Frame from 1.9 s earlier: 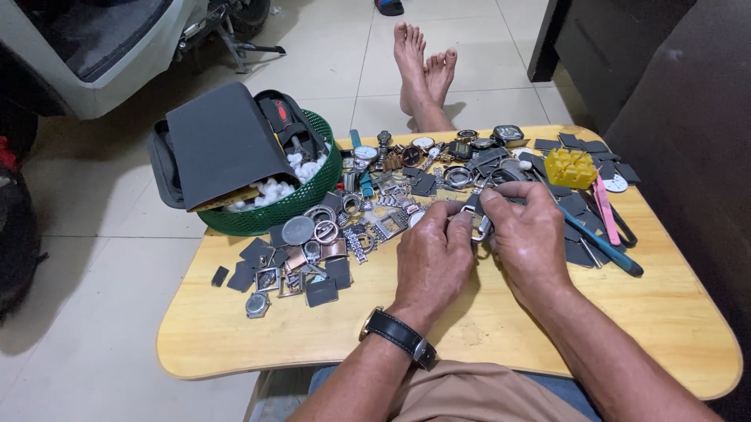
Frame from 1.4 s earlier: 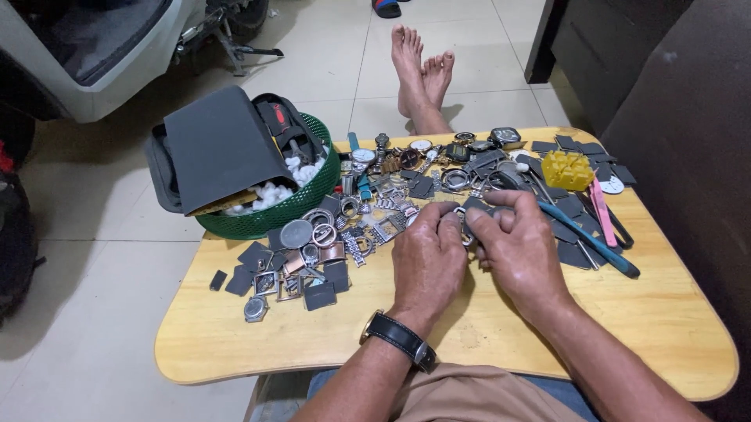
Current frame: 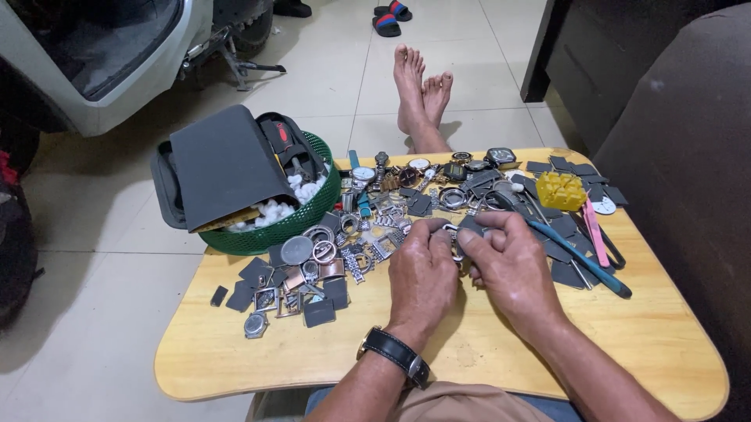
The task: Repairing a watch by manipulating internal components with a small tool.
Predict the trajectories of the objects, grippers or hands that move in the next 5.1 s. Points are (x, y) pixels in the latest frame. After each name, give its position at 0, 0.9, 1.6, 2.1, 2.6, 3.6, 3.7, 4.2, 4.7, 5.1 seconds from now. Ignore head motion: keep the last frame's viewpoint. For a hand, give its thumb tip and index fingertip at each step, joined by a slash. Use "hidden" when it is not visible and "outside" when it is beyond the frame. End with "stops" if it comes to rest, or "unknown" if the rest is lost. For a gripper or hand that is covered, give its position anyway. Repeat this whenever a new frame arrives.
square silver watch case: (456, 243) (465, 246) (461, 245) (468, 251) (460, 251) (463, 254) (471, 256) (459, 252) (469, 257) (467, 254)
left hand: (438, 236)/(449, 225) (448, 244)/(457, 227) (437, 238)/(448, 228) (446, 242)/(456, 234) (443, 242)/(452, 235) (441, 243)/(452, 238) (449, 247)/(460, 241) (443, 244)/(450, 237) stops
right hand: (464, 237)/(478, 223) (472, 227)/(478, 220) (470, 230)/(479, 222) (471, 223)/(485, 218) (464, 237)/(480, 221) (472, 233)/(486, 223) (477, 225)/(488, 219) (466, 237)/(482, 222) (477, 224)/(487, 219) (475, 224)/(486, 218)

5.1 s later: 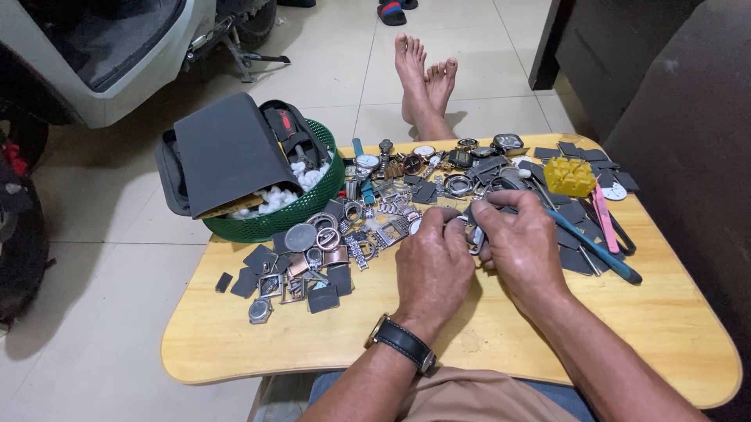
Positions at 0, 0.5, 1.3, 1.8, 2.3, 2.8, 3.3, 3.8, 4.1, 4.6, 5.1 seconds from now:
right hand: (481, 204)/(493, 198) (470, 221)/(487, 207) (485, 206)/(493, 200) (479, 207)/(489, 200) (468, 221)/(478, 206) (483, 205)/(487, 200) (474, 213)/(485, 201) (485, 205)/(494, 197) stops

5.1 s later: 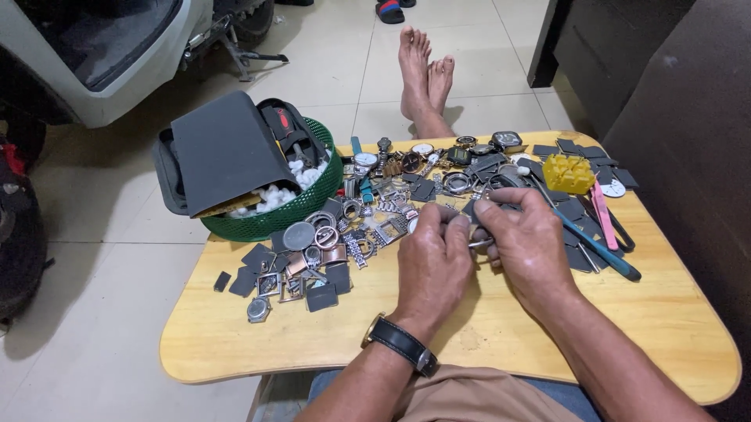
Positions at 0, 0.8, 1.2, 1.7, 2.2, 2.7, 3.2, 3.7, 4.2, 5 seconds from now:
right hand: (480, 202)/(493, 195) (471, 216)/(487, 201) (479, 208)/(497, 198) (478, 206)/(493, 194) (475, 214)/(493, 200) (484, 198)/(496, 195) (472, 219)/(488, 202) (481, 205)/(494, 198) stops

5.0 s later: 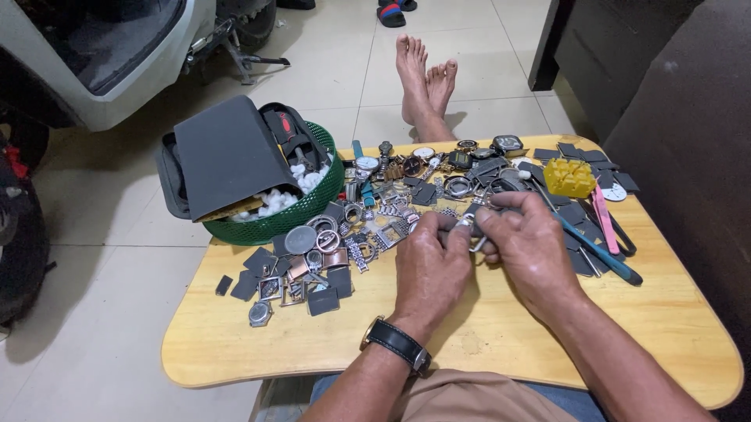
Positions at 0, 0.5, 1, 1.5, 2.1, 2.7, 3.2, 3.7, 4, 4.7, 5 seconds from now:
square silver watch case: (472, 232) (464, 228) (476, 236) (472, 236) (471, 234) (474, 236) (479, 239) (486, 239) (489, 238) (461, 227) (460, 226)
left hand: (459, 232)/(461, 229) (452, 225)/(456, 210) (457, 226)/(467, 221) (455, 225)/(465, 220) (454, 225)/(461, 217) (458, 227)/(464, 220) (461, 228)/(464, 226) (467, 234)/(475, 230) (469, 229)/(479, 227) (451, 222)/(458, 224) (448, 220)/(451, 215)

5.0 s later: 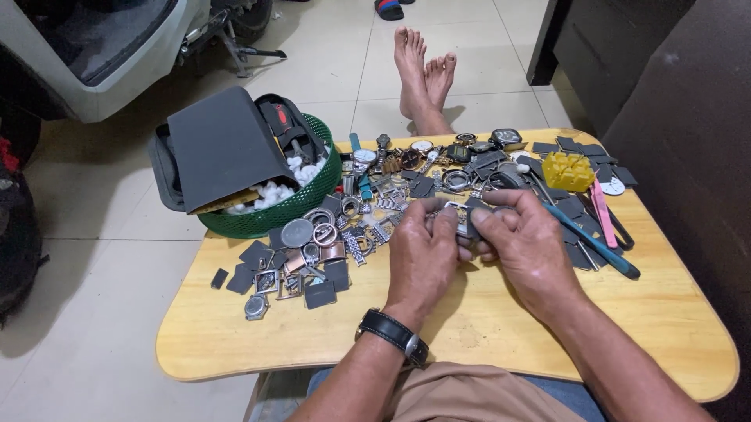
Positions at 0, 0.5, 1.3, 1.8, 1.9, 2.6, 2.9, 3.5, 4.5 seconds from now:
square silver watch case: (459, 219) (471, 226) (462, 222) (472, 231) (470, 230) (476, 234) (467, 227) (469, 228) (473, 236)
small dark sandpaper piece: (475, 210) (476, 206) (476, 212) (471, 207) (471, 209) (474, 207) (490, 202) (471, 213) (474, 208)
left hand: (446, 213)/(449, 208) (455, 218)/(462, 212) (444, 213)/(450, 208) (447, 214)/(456, 213) (448, 215)/(455, 214) (452, 218)/(460, 220) (442, 215)/(453, 215) (449, 215)/(451, 214) (454, 215)/(458, 220)
right hand: (474, 215)/(486, 198) (486, 197)/(494, 191) (468, 218)/(483, 201) (480, 203)/(490, 196) (475, 205)/(485, 197) (481, 202)/(491, 193) (492, 200)/(500, 187) (477, 210)/(478, 201) (488, 204)/(496, 193)

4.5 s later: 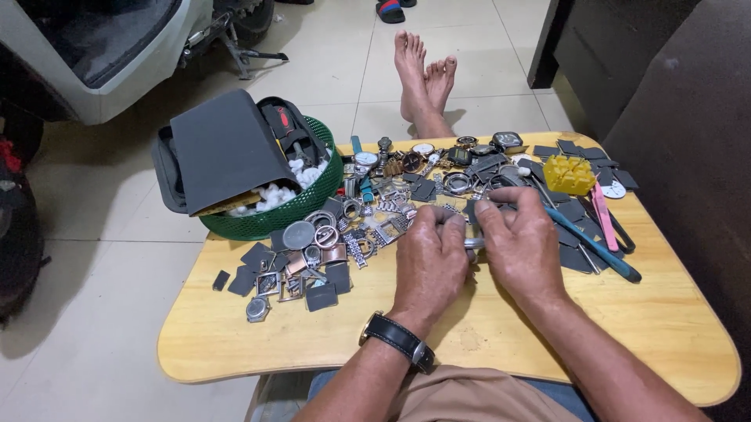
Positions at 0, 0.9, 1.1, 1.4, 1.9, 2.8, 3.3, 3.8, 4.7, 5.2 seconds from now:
left hand: (453, 217)/(457, 222) (446, 217)/(447, 215) (457, 220)/(452, 212) (453, 225)/(459, 225) (447, 222)/(445, 205) (453, 230)/(468, 213) (452, 228)/(464, 210) (447, 230)/(460, 211) (464, 229)/(475, 221) (456, 224)/(469, 212)
right hand: (487, 206)/(495, 195) (477, 221)/(491, 202) (485, 206)/(499, 196) (494, 203)/(505, 196) (478, 220)/(495, 201) (486, 204)/(498, 198) (486, 200)/(495, 198) (483, 207)/(490, 198) (486, 197)/(493, 196) (481, 208)/(484, 200)

